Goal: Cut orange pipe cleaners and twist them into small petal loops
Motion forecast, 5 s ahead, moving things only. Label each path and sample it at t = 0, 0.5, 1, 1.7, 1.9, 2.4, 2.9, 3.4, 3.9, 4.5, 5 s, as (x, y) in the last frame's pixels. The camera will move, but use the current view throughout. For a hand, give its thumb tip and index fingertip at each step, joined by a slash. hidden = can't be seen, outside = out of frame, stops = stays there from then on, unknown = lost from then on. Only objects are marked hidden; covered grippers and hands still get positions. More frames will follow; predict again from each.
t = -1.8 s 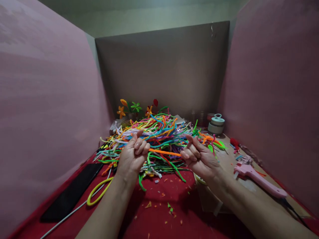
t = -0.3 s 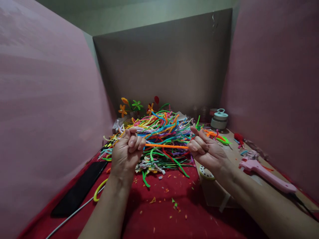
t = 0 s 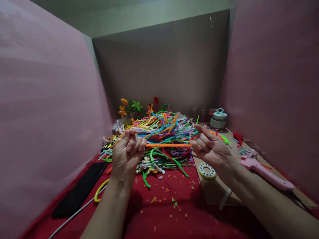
orange pipe cleaner: (168, 145) (171, 148) (171, 167) (167, 151) (166, 152) (170, 167) (165, 164) (164, 166) (162, 165) (171, 138) (172, 136)
left hand: (129, 131)/(134, 132) (132, 131)/(138, 125) (150, 134)/(154, 133) (162, 137)/(163, 139) (159, 136)/(160, 140) (161, 136)/(165, 142) (151, 134)/(157, 137) (147, 133)/(154, 137) (148, 133)/(155, 137) (174, 150)/(173, 153) (174, 153)/(173, 156)
right hand: (202, 127)/(197, 126) (202, 128)/(197, 126) (190, 138)/(190, 134) (176, 157)/(172, 156) (173, 161)/(174, 164) (172, 175)/(174, 180) (171, 176)/(168, 182) (171, 174)/(168, 182) (167, 177)/(167, 184) (176, 156)/(176, 165) (174, 158)/(177, 166)

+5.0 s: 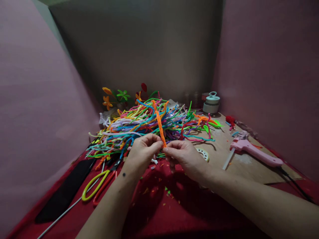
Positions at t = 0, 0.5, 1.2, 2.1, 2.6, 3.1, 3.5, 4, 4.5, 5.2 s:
orange pipe cleaner: (160, 125) (171, 139) (173, 138) (173, 139) (173, 140) (175, 144) (175, 146) (174, 147) (173, 148) (171, 148)
scissors with yellow and red handles: (109, 175) (109, 175) (109, 175) (112, 171) (106, 183) (124, 210) (147, 197) (148, 196) (147, 198) (149, 200)
left hand: (163, 143)/(162, 146) (165, 150)/(167, 154) (165, 147)/(164, 152) (116, 168)/(112, 171) (100, 188)/(99, 192) (132, 214)/(134, 191) (137, 214)/(146, 183) (137, 213)/(145, 183) (139, 214)/(146, 184) (144, 216)/(150, 186)
right hand: (162, 148)/(166, 156) (165, 145)/(167, 146) (166, 143)/(167, 144) (166, 143)/(167, 143) (166, 146)/(168, 143) (165, 153)/(166, 149) (164, 157)/(163, 154) (164, 157)/(164, 154) stops

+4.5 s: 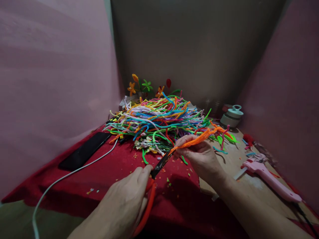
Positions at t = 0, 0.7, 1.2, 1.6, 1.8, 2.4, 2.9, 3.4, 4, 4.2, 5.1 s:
orange pipe cleaner: (190, 143) (188, 144) (187, 144) (187, 145) (186, 145) (186, 145) (186, 146) (184, 144) (181, 144) (179, 147) (170, 142)
scissors with yellow and red handles: (152, 181) (153, 182) (153, 182) (154, 183) (155, 183) (156, 184) (157, 184) (140, 163) (127, 148) (131, 143) (129, 146)
left hand: (141, 191)/(152, 168) (146, 194)/(156, 172) (148, 191)/(157, 171) (149, 195)/(159, 174) (153, 193)/(163, 176) (155, 194)/(165, 179) (155, 196)/(165, 175) unknown
right hand: (178, 150)/(180, 146) (178, 151)/(180, 147) (177, 152)/(180, 148) (176, 152)/(180, 148) (176, 153)/(180, 149) (177, 152)/(179, 148) (177, 153)/(179, 150) (179, 150)/(181, 147) (177, 149)/(178, 145) (175, 151)/(175, 146) (172, 151)/(167, 155)

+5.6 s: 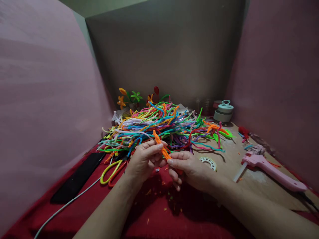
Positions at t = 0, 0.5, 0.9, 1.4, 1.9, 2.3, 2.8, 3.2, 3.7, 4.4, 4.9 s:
orange pipe cleaner: (164, 151) (158, 146) (157, 142) (158, 142) (159, 143) (162, 149) (166, 152) (166, 152) (165, 151) (167, 150) (168, 151)
left hand: (163, 143)/(165, 143) (159, 140)/(157, 143) (168, 149)/(168, 153) (168, 147)/(165, 153) (168, 147)/(165, 154) (165, 144)/(160, 150) (170, 147)/(166, 153) (168, 146)/(166, 151) (167, 145)/(164, 152) (168, 146)/(165, 153) (168, 155)/(172, 150)
right hand: (167, 162)/(163, 167) (169, 161)/(167, 165) (165, 159)/(166, 165) (168, 159)/(166, 161) (168, 159)/(169, 162) (168, 161)/(170, 164) (169, 161)/(171, 165) (168, 160)/(170, 162) (168, 160)/(171, 162) (171, 159)/(174, 162) (174, 159)/(176, 163)

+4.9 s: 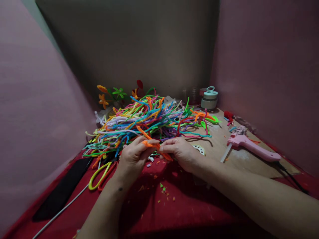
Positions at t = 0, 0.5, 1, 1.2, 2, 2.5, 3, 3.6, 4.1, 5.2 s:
orange pipe cleaner: (155, 145) (159, 152) (155, 140) (159, 138) (157, 138) (161, 138) (161, 143) (160, 153) (163, 152) (161, 146)
left hand: (155, 149)/(159, 144) (153, 157)/(153, 163) (159, 138)/(154, 144) (159, 136)/(161, 134) (158, 139)/(156, 145) (159, 143)/(161, 142) (155, 142)/(154, 148) (159, 146)/(157, 151) (161, 142)/(159, 145) (159, 139)/(160, 143)
right hand: (161, 152)/(163, 156) (159, 158)/(160, 163) (162, 141)/(160, 148) (162, 136)/(162, 142) (160, 144)/(160, 149) (161, 144)/(163, 149) (163, 142)/(159, 146) (158, 151)/(163, 157) (157, 148)/(160, 157) (158, 151)/(156, 159)

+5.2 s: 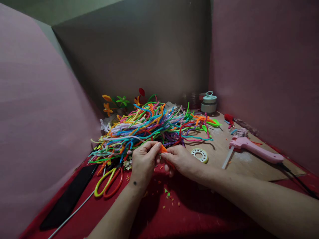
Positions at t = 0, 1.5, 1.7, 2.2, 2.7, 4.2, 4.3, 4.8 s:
orange pipe cleaner: (164, 151) (167, 154) (172, 145) (173, 143) (168, 143) (166, 148) (165, 148) (164, 145)
left hand: (162, 144)/(163, 148) (164, 146)/(164, 144) (164, 150)/(167, 146) (170, 158)/(178, 155) (166, 150)/(169, 148) (163, 156)/(166, 150) (162, 156)/(166, 150) (167, 157)/(171, 151)
right hand: (161, 155)/(160, 164) (162, 156)/(161, 161) (167, 146)/(168, 147) (169, 145)/(171, 145) (170, 150)/(170, 149) (165, 154)/(166, 154) (164, 154)/(166, 154) (170, 156)/(166, 155)

